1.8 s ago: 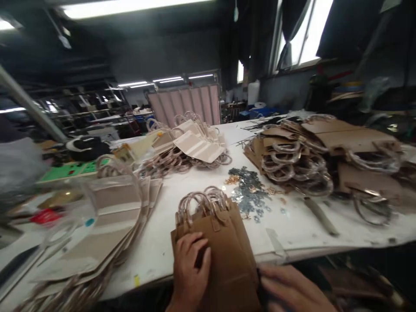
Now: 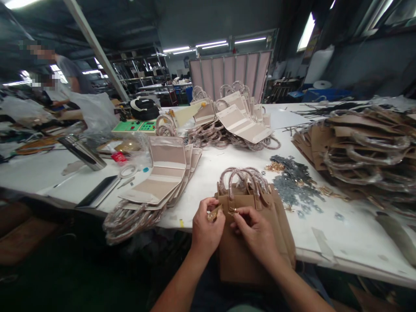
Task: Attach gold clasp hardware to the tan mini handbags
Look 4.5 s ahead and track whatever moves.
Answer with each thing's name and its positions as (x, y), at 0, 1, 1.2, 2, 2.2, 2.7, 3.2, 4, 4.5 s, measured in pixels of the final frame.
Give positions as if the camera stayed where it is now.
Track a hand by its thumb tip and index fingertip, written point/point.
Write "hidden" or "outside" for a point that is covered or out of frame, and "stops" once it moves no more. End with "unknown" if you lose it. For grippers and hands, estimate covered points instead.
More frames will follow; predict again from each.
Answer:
tan handbag panel with handle: (247, 243) (244, 244) (247, 244) (250, 244) (250, 243) (256, 226) (255, 214) (261, 229) (261, 229)
gold strap loop: (233, 211) (234, 212) (234, 212) (235, 210) (234, 211) (234, 203) (228, 202) (231, 203) hidden
left hand: (218, 210)/(216, 202) (224, 213)/(225, 203) (224, 213)/(225, 202) (231, 212)/(229, 205) (230, 208)/(231, 204) (231, 203)/(227, 196) (229, 197)/(224, 193) (231, 207)/(214, 191) (268, 201)/(274, 191)
right hand: (235, 213)/(234, 215) (234, 213)/(235, 218) (235, 215)/(235, 219) (234, 214)/(235, 210) (234, 215)/(230, 213) (232, 206)/(233, 202) (295, 176)/(293, 179) (299, 182)/(296, 180) (300, 195)/(296, 195)

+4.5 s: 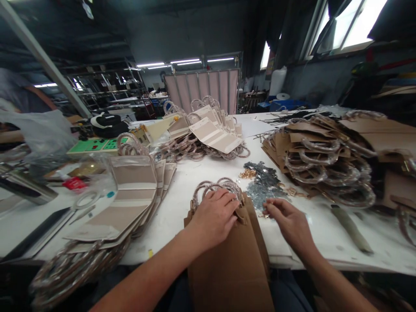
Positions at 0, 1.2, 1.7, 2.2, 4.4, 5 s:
tan handbag panel with handle: (228, 260) (231, 263) (233, 262) (234, 261) (225, 276) (225, 254)
gold strap loop: (265, 205) (248, 220) (249, 221) (245, 220) (245, 235) (242, 220)
left hand: (235, 217)/(240, 206) (235, 225)/(235, 206) (238, 225)/(238, 199) (238, 218)/(242, 194) (245, 236)/(248, 204) (231, 225)/(237, 211)
right hand: (266, 205)/(265, 204) (252, 224)/(248, 220) (253, 224)/(249, 220) (250, 224)/(245, 221) (243, 235)/(245, 217) (289, 200)/(288, 197)

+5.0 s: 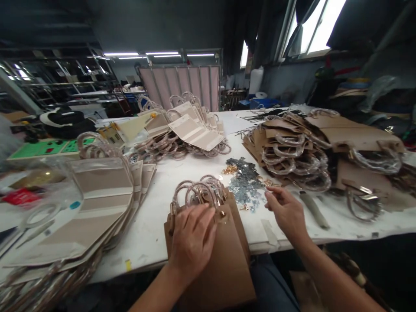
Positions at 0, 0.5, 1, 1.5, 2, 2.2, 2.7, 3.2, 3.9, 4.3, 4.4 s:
gold turn-lock clasp: hidden (255, 211) (214, 272) (207, 262) (210, 263) (210, 269) (212, 278) (214, 281) (203, 268) (196, 250) (188, 244)
left hand: (210, 225)/(215, 210) (209, 272)/(215, 267) (212, 276)/(219, 264) (211, 269)/(208, 246) (213, 272)/(214, 255) (213, 276)/(213, 263) (215, 283)/(217, 270) (217, 287)/(218, 273) (204, 276)/(205, 257) (183, 266)/(173, 245) (180, 266)/(167, 243)
right hand: (263, 194)/(263, 191) (246, 207)/(244, 205) (216, 273)/(213, 244) (214, 266)/(211, 267) (218, 267)/(218, 277) (215, 274)/(219, 279) (220, 287)/(219, 291) (220, 270)/(221, 283) (203, 277)/(203, 263) (194, 252)/(197, 243) (188, 247)/(190, 237)

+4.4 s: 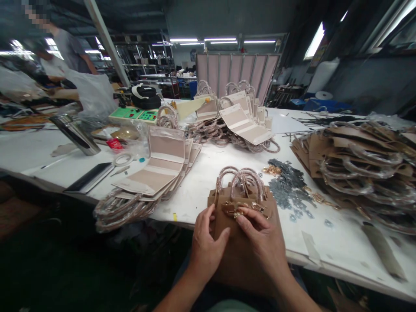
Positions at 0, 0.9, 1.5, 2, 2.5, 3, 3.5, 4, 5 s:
gold turn-lock clasp: (237, 215) (255, 208) (250, 206) (250, 206) (249, 205) (247, 207) stops
left hand: (222, 230)/(214, 208) (224, 204)/(233, 197) (223, 203)/(240, 203) (222, 201)/(240, 204) (222, 200)/(240, 203) (222, 200)/(241, 203) (222, 201)/(241, 203) (223, 202)/(241, 203) (226, 202)/(241, 202)
right hand: (239, 216)/(238, 211) (259, 210)/(251, 203) (253, 209)/(247, 203) (252, 209)/(246, 205) (251, 208)/(246, 205) (251, 210)/(246, 206) (248, 211)/(246, 208) stops

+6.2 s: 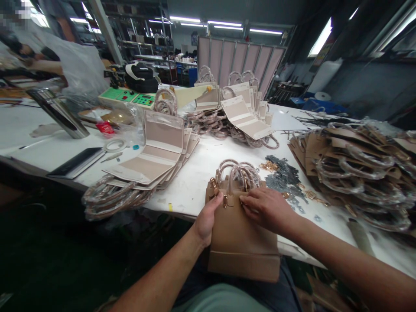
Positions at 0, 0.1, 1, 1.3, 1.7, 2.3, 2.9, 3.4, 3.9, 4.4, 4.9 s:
tan handbag panel with handle: (243, 231) (243, 232) (244, 230) (245, 227) (245, 227) (245, 226) (244, 229) (246, 230) (255, 230) (267, 224) (271, 227)
gold strap loop: (226, 200) (226, 200) (225, 199) (224, 199) (224, 198) (225, 198) (225, 200) (230, 200) (234, 200) (239, 199) (238, 209)
gold turn-lock clasp: (242, 202) (242, 202) (242, 202) (244, 199) (244, 198) (242, 200) (238, 203) (242, 194) (249, 198) (253, 198) (250, 208)
left hand: (224, 193)/(240, 193) (223, 193)/(240, 193) (223, 191)/(240, 194) (223, 190)/(239, 193) (223, 189)/(239, 195) (224, 189)/(238, 192) (225, 193)/(235, 191) (237, 201)/(228, 186) (250, 197)/(236, 170) (257, 199)/(247, 198) (252, 207)/(246, 205)
right hand: (247, 204)/(242, 202) (245, 203)/(242, 202) (247, 204)/(241, 202) (249, 201)/(241, 201) (246, 200)/(245, 203) (247, 203)/(242, 202) (244, 204)/(245, 208) (249, 206)/(240, 188) (267, 201)/(261, 193) (272, 198)/(268, 195) (276, 202)/(273, 199)

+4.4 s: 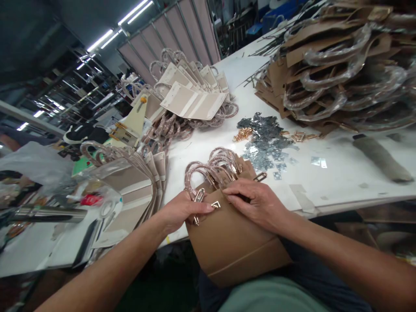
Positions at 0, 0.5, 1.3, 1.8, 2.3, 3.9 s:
tan handbag panel with handle: (234, 232) (236, 235) (233, 239) (232, 238) (235, 239) (229, 249)
gold strap loop: (196, 220) (198, 233) (197, 233) (197, 232) (198, 232) (190, 238)
gold turn-lock clasp: (215, 205) (215, 219) (213, 219) (213, 216) (213, 217) (209, 220)
left hand: (214, 209)/(213, 205) (212, 221)/(214, 214) (211, 223)/(213, 214) (210, 221)/(213, 211) (211, 221)/(212, 209) (210, 227)/(209, 214)
right hand: (230, 196)/(222, 197) (232, 202)/(224, 203) (224, 218)/(230, 225) (223, 217)/(224, 219) (226, 216)/(226, 220) (220, 223)/(209, 218)

